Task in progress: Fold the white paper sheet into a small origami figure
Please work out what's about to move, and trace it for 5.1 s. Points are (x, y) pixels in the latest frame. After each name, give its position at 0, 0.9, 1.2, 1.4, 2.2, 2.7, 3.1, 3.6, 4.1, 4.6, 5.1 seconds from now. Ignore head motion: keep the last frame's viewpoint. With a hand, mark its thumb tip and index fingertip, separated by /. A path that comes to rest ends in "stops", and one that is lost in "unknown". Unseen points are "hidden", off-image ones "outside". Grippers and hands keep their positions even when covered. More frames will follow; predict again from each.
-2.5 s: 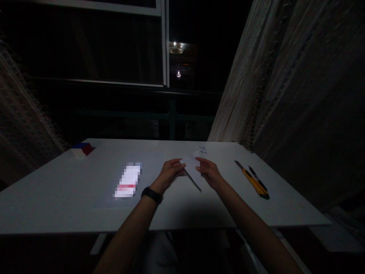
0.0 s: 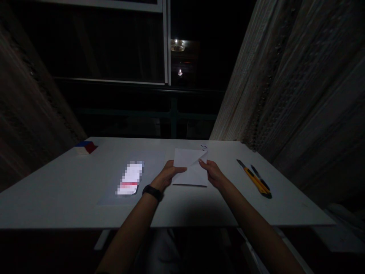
white folded paper sheet: (190, 167) (192, 175) (192, 165) (197, 164) (184, 160) (192, 163) (190, 161) (189, 161) (189, 162) (191, 175) (195, 178)
left hand: (187, 170)/(188, 163) (187, 172)/(189, 166) (183, 159)/(185, 159) (183, 157)/(188, 165) (183, 158)/(179, 151) (187, 163)/(185, 156) (184, 160)/(183, 153) (183, 159)/(184, 154) (185, 160)/(184, 155) (184, 159)/(184, 156) (185, 164)/(186, 158)
right hand: (199, 162)/(196, 164) (199, 172)/(196, 167) (203, 166)/(200, 162) (205, 168)/(201, 159) (193, 166)/(193, 159) (193, 164)/(191, 163) (190, 159)/(189, 159) (189, 159)/(189, 158) (193, 157)/(191, 157) (190, 166)/(188, 165) (191, 165)/(187, 164)

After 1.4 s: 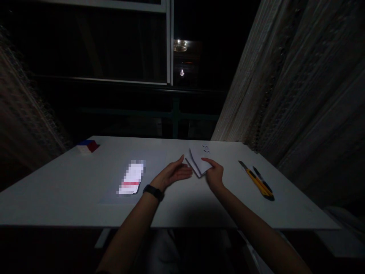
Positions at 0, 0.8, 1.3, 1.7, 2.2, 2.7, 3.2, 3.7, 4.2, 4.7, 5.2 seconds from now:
white folded paper sheet: (198, 164) (185, 161) (193, 163) (191, 161) (190, 161) (191, 162) (192, 176) (196, 178) (195, 180) (192, 176) (194, 178)
left hand: (184, 157)/(189, 166) (184, 159)/(181, 152) (188, 163)/(187, 157) (185, 160)/(184, 153) (185, 159)/(185, 154) (186, 160)/(186, 156) (185, 159)/(185, 156) (186, 164)/(187, 159) (187, 166)/(186, 161) (185, 159)/(185, 155) (187, 159)/(185, 158)
right hand: (206, 169)/(202, 160) (194, 167)/(194, 160) (195, 164)/(192, 164) (191, 159)/(191, 159) (190, 159)/(190, 159) (194, 157)/(193, 157) (191, 167)/(189, 166) (192, 166)/(188, 165) (192, 168)/(188, 166) (190, 164)/(189, 163) (191, 164)/(189, 164)

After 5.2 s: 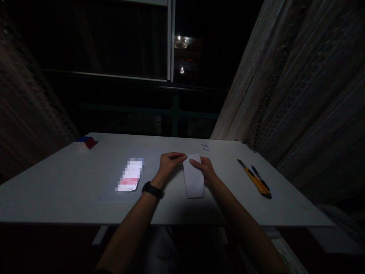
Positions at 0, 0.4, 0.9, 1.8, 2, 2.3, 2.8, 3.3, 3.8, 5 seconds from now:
white folded paper sheet: (194, 176) (193, 176) (194, 180) (190, 173) (190, 171) (192, 176) (193, 178) (192, 177) (189, 170) (196, 158)
right hand: (191, 162)/(189, 162) (191, 162)/(189, 162) (190, 166)/(187, 164) (189, 162)/(189, 161) (189, 161)/(189, 162) (191, 161)/(189, 160) (190, 163)/(189, 162) (191, 161)/(190, 160) (195, 156)/(196, 150) (205, 148)/(211, 145)

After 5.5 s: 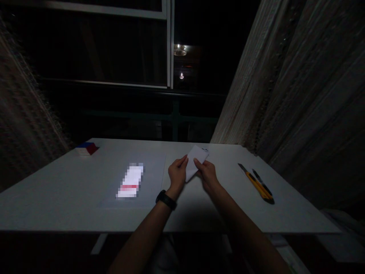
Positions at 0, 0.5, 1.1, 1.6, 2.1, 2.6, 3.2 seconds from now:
right hand: (195, 160)/(193, 160) (197, 160)/(196, 161) (196, 161)/(195, 161) (196, 161)/(194, 162) (193, 164)/(193, 167) stops

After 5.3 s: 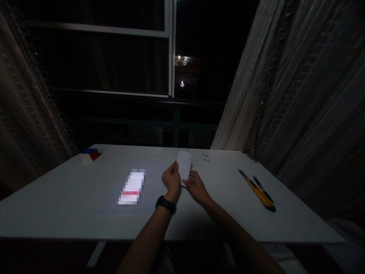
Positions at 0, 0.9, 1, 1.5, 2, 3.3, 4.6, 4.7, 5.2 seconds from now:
white folded paper sheet: (184, 167) (193, 172) (193, 172) (191, 175) (191, 178) (196, 181) (189, 179) stops
left hand: (177, 165)/(176, 162) (186, 168)/(186, 165) (186, 168)/(186, 165) (190, 168)/(190, 169) (192, 171)/(191, 177) (198, 175)/(194, 181) (190, 166)/(187, 170) (190, 166)/(187, 170) (184, 163)/(183, 168)
right hand: (184, 180)/(187, 173) (193, 172)/(196, 175) (194, 171)/(196, 174) (195, 171)/(200, 175) (197, 171)/(202, 175) (204, 169)/(210, 172) (194, 171)/(197, 177) stops

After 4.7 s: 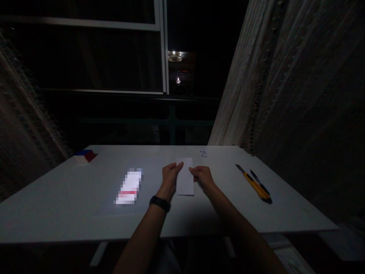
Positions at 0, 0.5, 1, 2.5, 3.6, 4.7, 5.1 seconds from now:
white folded paper sheet: (185, 177) (184, 176) (183, 172) (191, 190) (193, 184) (209, 159) (188, 164)
left hand: (185, 164)/(182, 167) (179, 161)/(179, 166) (175, 160)/(173, 160) (189, 180)/(188, 179) (191, 175)/(190, 181) (189, 171)/(190, 176) (185, 165)/(187, 171)
right hand: (189, 168)/(192, 174) (187, 169)/(191, 175) (188, 169)/(190, 172) (201, 181)/(201, 183) (197, 169)/(200, 170) (219, 151)/(219, 152) (187, 189)/(182, 178)

